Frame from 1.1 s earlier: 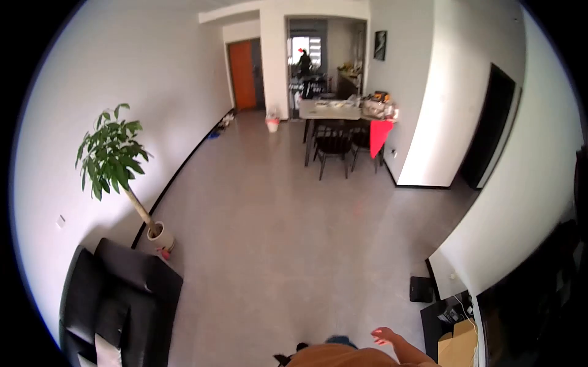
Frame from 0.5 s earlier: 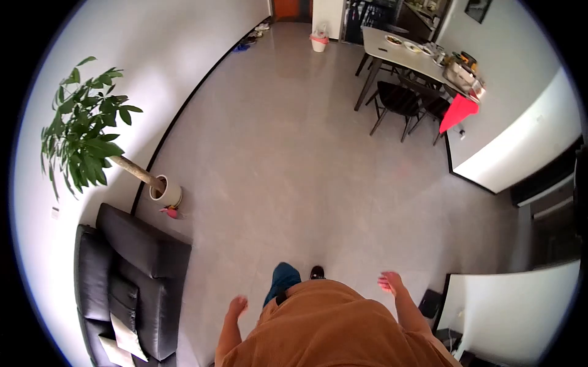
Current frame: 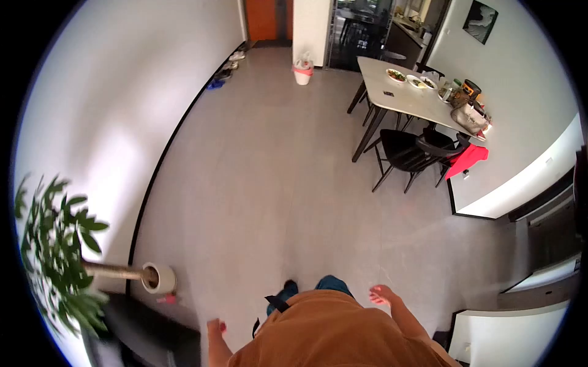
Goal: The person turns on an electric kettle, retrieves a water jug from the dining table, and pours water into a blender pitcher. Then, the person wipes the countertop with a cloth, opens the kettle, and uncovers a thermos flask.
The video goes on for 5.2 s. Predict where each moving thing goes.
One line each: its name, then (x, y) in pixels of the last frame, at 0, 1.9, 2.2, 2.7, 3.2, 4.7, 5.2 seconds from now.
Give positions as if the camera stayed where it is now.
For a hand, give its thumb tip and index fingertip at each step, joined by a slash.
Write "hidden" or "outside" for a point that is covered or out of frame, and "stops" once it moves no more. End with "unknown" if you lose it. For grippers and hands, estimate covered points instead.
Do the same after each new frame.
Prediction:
left hand: (218, 317)/(221, 320) (309, 48)/(309, 49) (323, 37)/(323, 37) (368, 26)/(368, 27) (392, 29)/(392, 31) (411, 28)/(411, 29) (423, 26)/(423, 26)
right hand: (371, 289)/(371, 291) (356, 36)/(357, 38) (366, 32)/(367, 33) (397, 35)/(399, 35) (406, 32)/(408, 33) (420, 38)/(424, 38) (421, 35)/(424, 35)

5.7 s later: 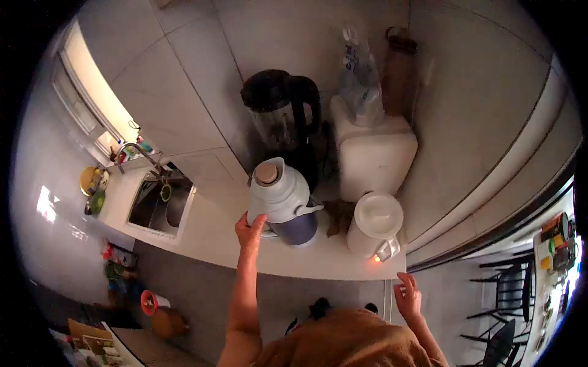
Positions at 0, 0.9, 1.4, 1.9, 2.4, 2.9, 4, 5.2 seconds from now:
blue and white thermos flask: (285, 202) (226, 207) stops
left hand: (263, 214)/(259, 212) (194, 214)/(195, 208) (202, 191)/(181, 167) (209, 183)/(193, 163) (339, 251)/(333, 239) (479, 313)/(482, 310) (537, 261)/(538, 256) unknown
right hand: (398, 288)/(400, 276) (386, 292)/(391, 279) (388, 261)/(395, 251) (385, 241)/(387, 239) (423, 283)/(422, 280) (501, 331)/(499, 330) (560, 291)/(558, 290) unknown

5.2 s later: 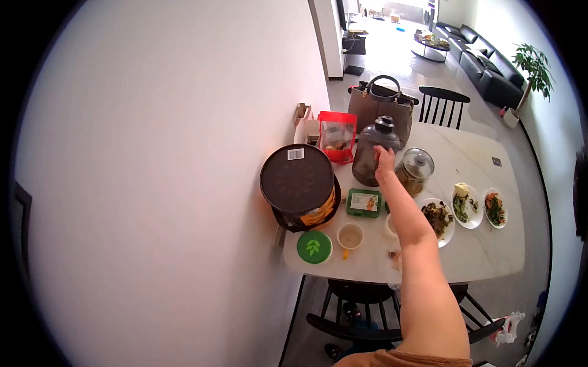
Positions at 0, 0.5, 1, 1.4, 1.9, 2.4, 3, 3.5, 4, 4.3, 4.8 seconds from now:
large translucent gray water jug: hidden (379, 196) outside hidden hidden hidden hidden hidden hidden hidden hidden

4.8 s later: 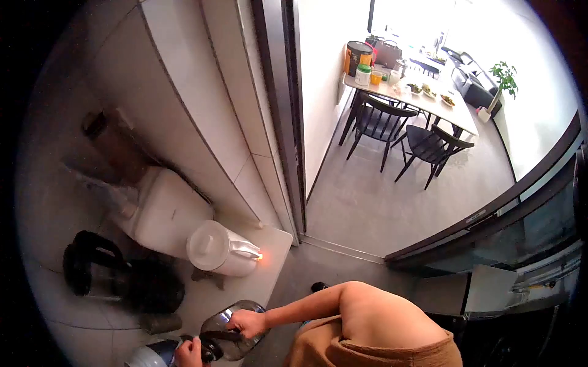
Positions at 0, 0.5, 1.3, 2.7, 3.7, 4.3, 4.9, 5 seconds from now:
large translucent gray water jug: (234, 330) (236, 325) (229, 325) (227, 321) (181, 329) (200, 314) (192, 316) (182, 320)
black jug cap with strap: (208, 350) (212, 349) (205, 346) (164, 356) hidden hidden (80, 309) (81, 311)
black blender lid: (77, 269) (77, 269) (77, 269) (77, 269) (72, 266) (70, 269) (66, 260) (65, 262)
left hand: (198, 339)/(196, 345) (224, 356)/(201, 338) (221, 347)/(199, 334) (165, 352)/(161, 348) (89, 262)/(80, 233) (88, 261)/(85, 242) (62, 269)/(54, 253) (60, 270)/(52, 255)
right hand: (239, 337)/(238, 329) (243, 336)/(238, 329) (239, 332)/(229, 328) (240, 319)/(240, 316) (199, 334)/(194, 329) (212, 320)/(209, 317) (212, 324)/(215, 322) (199, 328)/(201, 324)

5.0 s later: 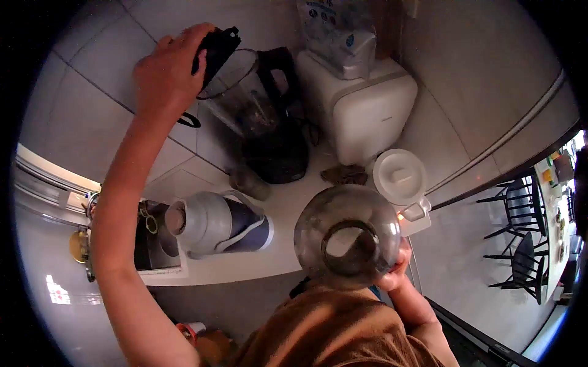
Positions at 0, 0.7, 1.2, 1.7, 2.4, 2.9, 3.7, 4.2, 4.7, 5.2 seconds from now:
large translucent gray water jug: (347, 237) (347, 266) (313, 126) (314, 46) (301, 34) (292, 18) (287, 40) (318, 210) (311, 206) (320, 213)
black jug cap with strap: (187, 117) (173, 117) (153, 127) hidden hidden hidden hidden hidden hidden hidden
black blender lid: (216, 51) (197, 54) (177, 46) (185, 47) (196, 43) (198, 44) (209, 48) (224, 47) (224, 58) (226, 67)
left hand: (204, 51)/(212, 26) (169, 50)/(163, 33) (137, 58)/(127, 45) (146, 61)/(137, 45) (148, 66)/(145, 46) (147, 66)/(145, 48) (161, 63)/(164, 38) (207, 62)/(225, 35) (245, 81)/(264, 54) (254, 88)/(263, 42)
right hand: (366, 263)/(369, 260) (371, 274)/(385, 270) (260, 84)/(295, 99) (208, 38)/(261, 20) (202, 61)/(241, 25) (205, 69)/(220, 36) (194, 32)/(248, 6) (318, 226)/(325, 214) (310, 226)/(324, 216) (326, 244)/(335, 233)

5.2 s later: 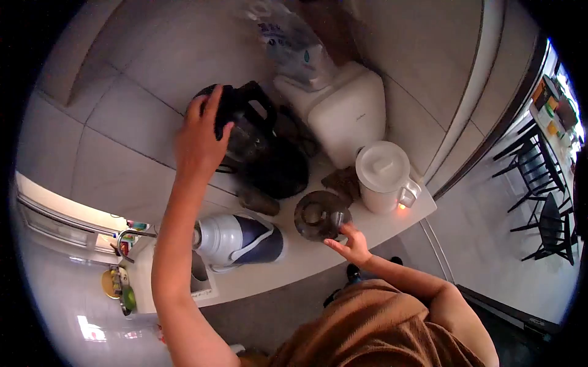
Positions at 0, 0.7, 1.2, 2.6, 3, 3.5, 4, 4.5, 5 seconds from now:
large translucent gray water jug: (322, 217) (322, 217) (322, 217) (329, 273) (246, 309) (197, 297) (187, 288) (185, 296) (311, 311)
black jug cap with strap: hidden (326, 278) (310, 258) (300, 248) stops
left hand: (228, 124)/(223, 89) (332, 262)/(332, 261) (302, 248)/(309, 249) (269, 296)/(264, 291) (256, 326)/(256, 325) (219, 321)/(219, 320) (204, 323)/(204, 321) (211, 317)/(211, 316) (248, 312)/(256, 313)
right hand: (327, 243)/(336, 231) (379, 252)/(382, 246) (392, 246)/(395, 240) (329, 291)/(334, 281) (241, 320)/(247, 316) (182, 283)/(184, 289) (183, 269)/(182, 273) (175, 304)/(183, 304) (294, 328)/(300, 324)

